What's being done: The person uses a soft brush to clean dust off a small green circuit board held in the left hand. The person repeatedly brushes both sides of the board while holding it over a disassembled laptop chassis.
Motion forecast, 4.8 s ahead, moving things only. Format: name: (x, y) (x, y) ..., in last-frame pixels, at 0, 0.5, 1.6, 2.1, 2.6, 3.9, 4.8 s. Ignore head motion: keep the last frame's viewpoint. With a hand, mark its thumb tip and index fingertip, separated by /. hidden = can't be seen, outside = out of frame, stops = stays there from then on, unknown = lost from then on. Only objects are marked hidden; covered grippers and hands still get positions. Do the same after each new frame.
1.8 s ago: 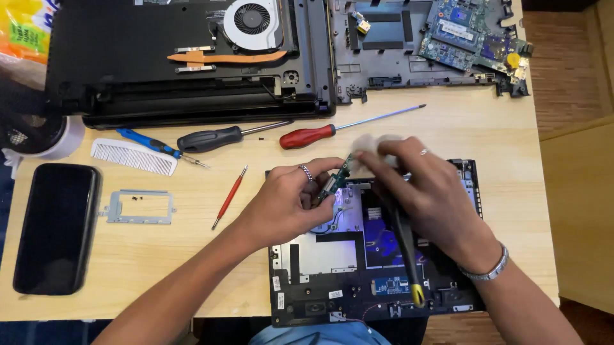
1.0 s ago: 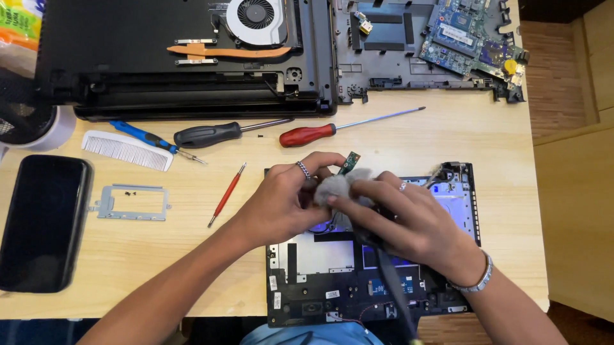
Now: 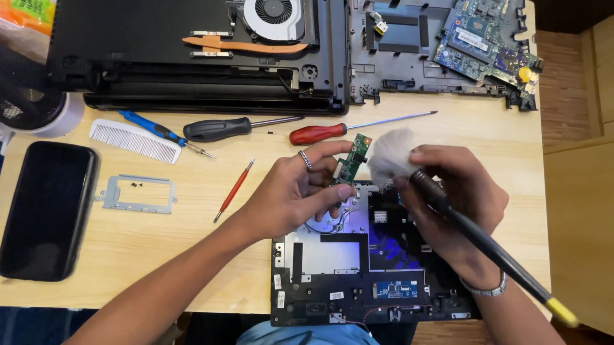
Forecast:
small green circuit board: (350, 165) (353, 168) (349, 184) (352, 178) (369, 165) (361, 171) (357, 181)
soft brush with black and yellow handle: (459, 219) (426, 258) (411, 223) (434, 224) (406, 245) (410, 252) (447, 227)
left hand: (348, 196)/(355, 148) (344, 192)/(355, 157) (349, 201)/(350, 181) (347, 196)/(350, 174) (347, 199)/(351, 178) stops
right hand: (404, 177)/(423, 159) (381, 218)/(378, 199) (380, 184)/(375, 158) (398, 174)/(401, 154) (378, 204)/(368, 184) (362, 216)/(348, 197) (413, 168)/(406, 161)

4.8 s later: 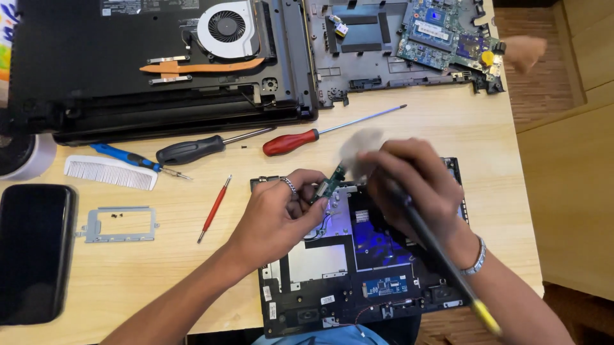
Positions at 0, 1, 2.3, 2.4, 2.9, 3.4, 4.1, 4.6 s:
small green circuit board: (331, 183) (334, 183) (298, 178) (295, 186) (302, 179) (313, 189) stops
soft brush with black and yellow handle: (414, 220) (399, 190) (384, 241) (363, 244) (412, 203) (410, 229) (395, 238) (395, 235)
left hand: (318, 203)/(324, 185) (319, 202)/(323, 184) (309, 184)/(304, 180) (315, 187)/(311, 178) (307, 185)/(301, 181) (310, 195)/(312, 189) (310, 193)/(309, 187) (314, 195)/(315, 190)
right hand: (377, 166)/(369, 160) (387, 145)/(373, 137) (349, 201)/(341, 182) (341, 196)/(326, 180) (374, 151)/(369, 140) (371, 186)/(366, 168) (365, 187)/(354, 181) (360, 192)/(350, 179)

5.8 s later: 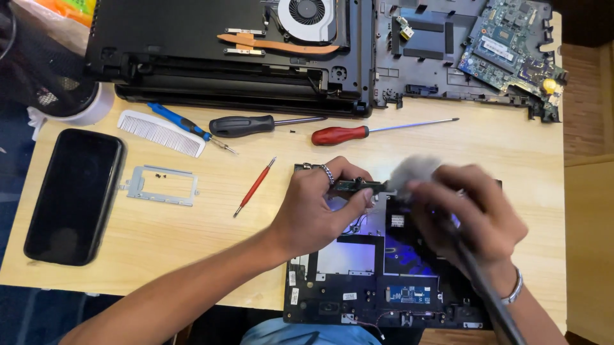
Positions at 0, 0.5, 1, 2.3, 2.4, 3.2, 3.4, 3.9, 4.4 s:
small green circuit board: (357, 186) (352, 182) (368, 173) (389, 188) (386, 183) (387, 193) (387, 196) (389, 199) (378, 192)
soft brush with black and yellow handle: (456, 244) (447, 237) (495, 222) (495, 235) (503, 230) (444, 235) (487, 231) (505, 188) (482, 186)
left hand: (372, 195)/(367, 190) (371, 195)/(364, 191) (366, 189)/(361, 172) (375, 199)/(382, 177) (371, 191)/(371, 183) (373, 206)/(360, 224) (372, 209)/(360, 236) (381, 210)/(362, 226) (388, 221)/(393, 166)
right hand: (409, 194)/(419, 187) (393, 198)/(393, 184) (435, 164)/(442, 154) (445, 171)/(463, 166) (452, 164)/(474, 160) (392, 193)/(392, 195) (430, 172)/(433, 168) (423, 167)/(411, 163) (419, 177)/(412, 184)

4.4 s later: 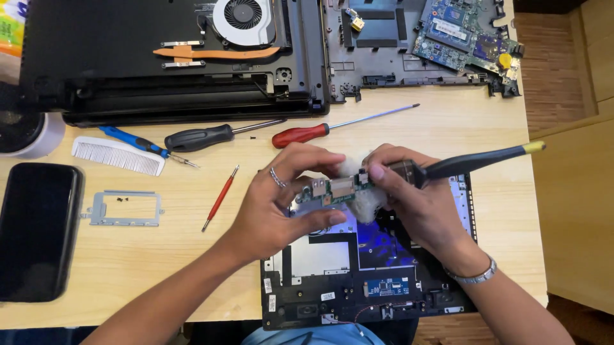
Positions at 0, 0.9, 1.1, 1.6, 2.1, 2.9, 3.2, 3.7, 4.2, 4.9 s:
small green circuit board: (332, 190) (329, 182) (339, 192) (325, 173) (321, 170) (326, 175) (320, 169) (325, 175) stops
soft brush with black and yellow handle: (434, 172) (420, 244) (445, 226) (435, 224) (451, 163) (430, 203) (429, 203) (426, 203) (435, 206) (418, 210)
left hand: (342, 219)/(340, 163) (336, 207)/(348, 167) (342, 209)/(355, 171) (329, 195)/(336, 152) (331, 191)/(333, 150) (336, 203)/(343, 157) (328, 202)/(333, 152) (334, 202)/(342, 150) (332, 200)/(343, 149) (332, 201)/(339, 141)
right hand: (372, 170)/(368, 177) (359, 205)/(348, 187) (371, 181)/(370, 168) (372, 214)/(365, 182) (422, 154)/(448, 130) (381, 200)/(410, 209) (385, 199)/(407, 199) (379, 199)/(406, 208) (395, 197)/(419, 202) (372, 207)/(396, 214)

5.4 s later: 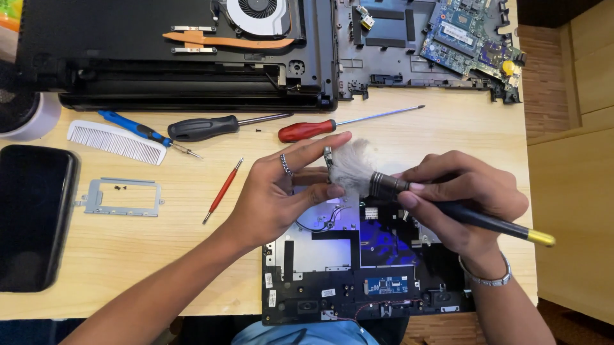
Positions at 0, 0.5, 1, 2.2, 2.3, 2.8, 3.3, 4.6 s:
small green circuit board: (329, 166) (319, 150) (332, 167) hidden hidden (332, 167) (326, 161) (337, 169)
soft brush with black and yellow handle: (434, 203) (445, 176) (427, 204) (420, 175) (423, 175) (444, 190) (428, 220) (439, 201)
left hand: (340, 193)/(344, 138) (330, 173)/(326, 118) (338, 189)/(338, 136) (339, 207)/(364, 161) (341, 205)/(364, 157) (336, 194)/(348, 142) (336, 182)/(338, 142) (343, 193)/(350, 153)
right hand: (400, 193)/(428, 199) (421, 160)/(438, 170) (398, 199)/(418, 201) (404, 168)/(421, 172) (401, 166)/(418, 173) (418, 168)/(437, 181) (384, 220)/(412, 224) (404, 189)/(432, 196)

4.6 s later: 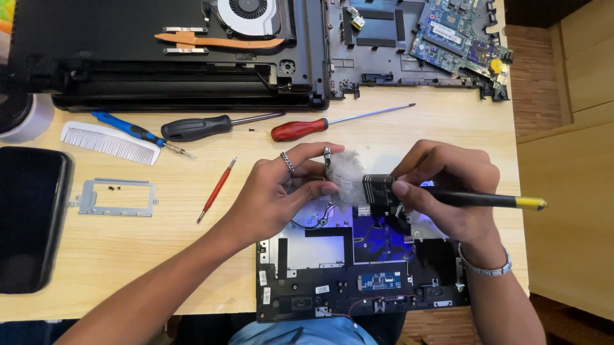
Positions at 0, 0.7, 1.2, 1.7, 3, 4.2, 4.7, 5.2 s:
small green circuit board: (328, 166) (322, 156) (328, 159) (321, 154) (326, 120) (333, 142) (336, 152) (340, 161)
soft brush with black and yellow handle: (428, 195) (428, 149) (451, 136) (420, 152) (425, 172) (459, 184) (418, 205) (408, 172)
left hand: (334, 189)/(341, 150) (318, 167)/(325, 123) (327, 177)/(326, 145) (323, 173)/(320, 138) (309, 157)/(294, 145) (323, 170)/(307, 178) (321, 176)/(305, 182) (309, 175)/(316, 178)
right hand: (394, 184)/(420, 190) (432, 154)/(454, 145) (457, 140)/(484, 138) (418, 158)/(440, 153) (421, 182)/(444, 184) (471, 203)/(503, 207) (412, 220)/(422, 220) (389, 170)/(403, 166)

